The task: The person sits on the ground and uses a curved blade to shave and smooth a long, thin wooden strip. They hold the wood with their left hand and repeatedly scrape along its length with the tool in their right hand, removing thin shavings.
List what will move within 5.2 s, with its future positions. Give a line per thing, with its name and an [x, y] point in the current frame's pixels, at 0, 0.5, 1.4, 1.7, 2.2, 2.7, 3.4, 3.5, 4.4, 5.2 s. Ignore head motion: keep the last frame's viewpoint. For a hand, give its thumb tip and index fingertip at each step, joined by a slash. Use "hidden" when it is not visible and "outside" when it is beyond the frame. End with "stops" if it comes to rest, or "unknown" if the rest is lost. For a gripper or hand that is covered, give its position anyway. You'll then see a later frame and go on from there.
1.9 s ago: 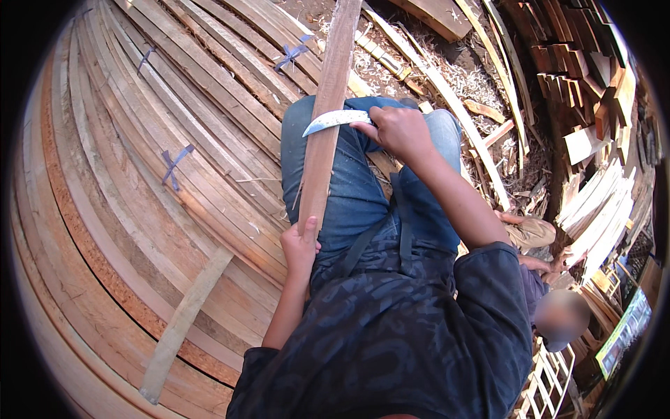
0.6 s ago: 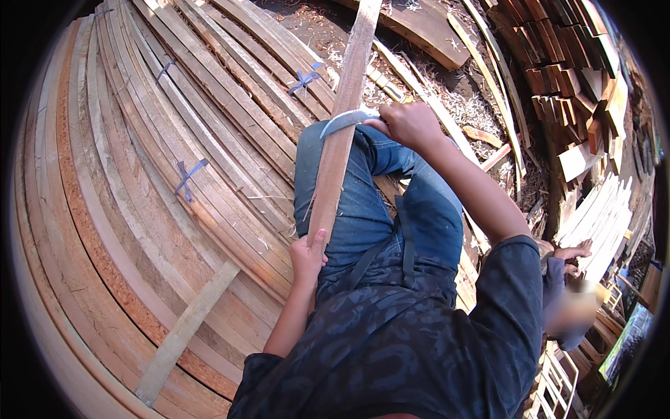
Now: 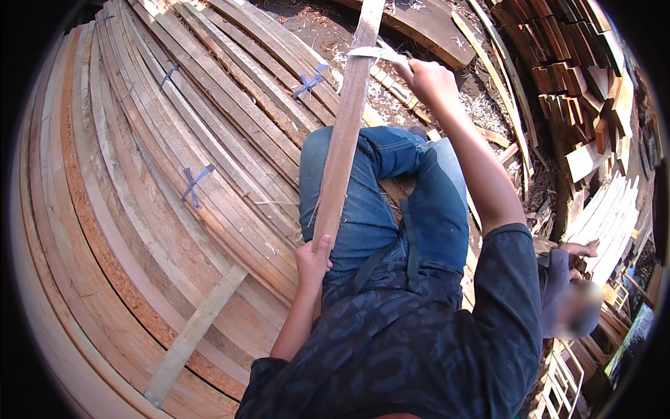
long thin wooden strip: [345, 134] [345, 130] [342, 129] [341, 129] [344, 128] [345, 129] [345, 127] [342, 127] [346, 123] [349, 119]
curved knife: [384, 53] [395, 35] [362, 93] [374, 75] [398, 32] [396, 48] [390, 50] [388, 49] [397, 45] [396, 52]
right hand: [386, 81]/[409, 85] [412, 53]/[428, 59] [374, 81]/[397, 81] [386, 69]/[405, 72] [410, 40]/[428, 45] [403, 58]/[421, 63] [400, 65]/[414, 68] [399, 61]/[412, 64] [403, 61]/[420, 65] [410, 71]/[418, 72]

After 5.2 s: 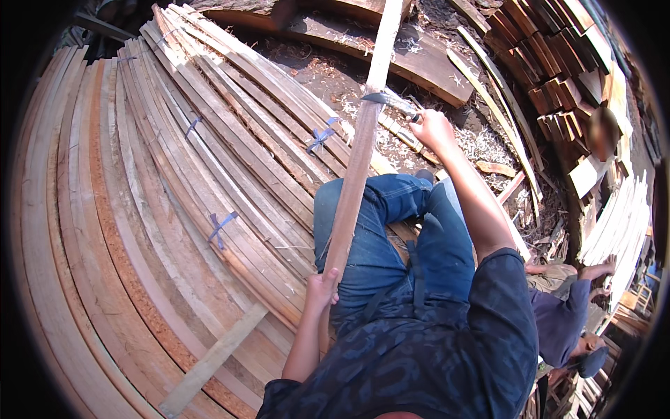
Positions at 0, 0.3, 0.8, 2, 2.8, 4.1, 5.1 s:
long thin wooden strip: [358, 170] [354, 169] [375, 181] [370, 195] [372, 193] [362, 199] [364, 204]
curved knife: [396, 103] [428, 120] [424, 163] [393, 195] [395, 172] [399, 170] [411, 121]
left hand: [335, 267]/[337, 285] [340, 270]/[338, 286] [342, 280]/[332, 286] [345, 272]/[336, 293] stops
right hand: [409, 120]/[417, 119] [425, 139]/[432, 142] [422, 188]/[430, 193] [397, 203]/[421, 203] [401, 181]/[426, 184] [402, 179]/[429, 176] [419, 133]/[439, 136]

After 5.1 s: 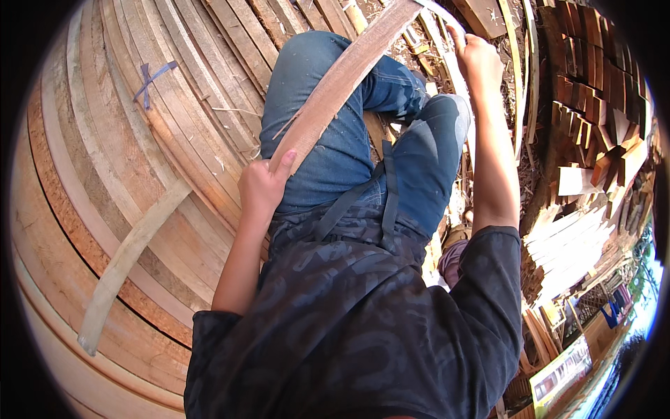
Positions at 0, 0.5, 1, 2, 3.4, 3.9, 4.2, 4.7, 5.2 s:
long thin wooden strip: [344, 75] [355, 66] [337, 70] [331, 90] [344, 81] stops
curved knife: [443, 14] [456, 67] [392, 81] [373, 72] [392, 48] [392, 52] [414, 87] [398, 67] [398, 66]
left hand: [294, 151]/[274, 182] [288, 152]/[270, 182] [268, 144]/[262, 181] [281, 155]/[276, 191] [293, 144]/[281, 182] stops
right hand: [448, 28]/[466, 46] [460, 86]/[457, 100] [394, 94]/[416, 116] [372, 87]/[409, 96] [390, 60]/[423, 74] [395, 67]/[416, 79] [410, 101]/[425, 118] [405, 97]/[406, 105] [387, 92]/[404, 110]

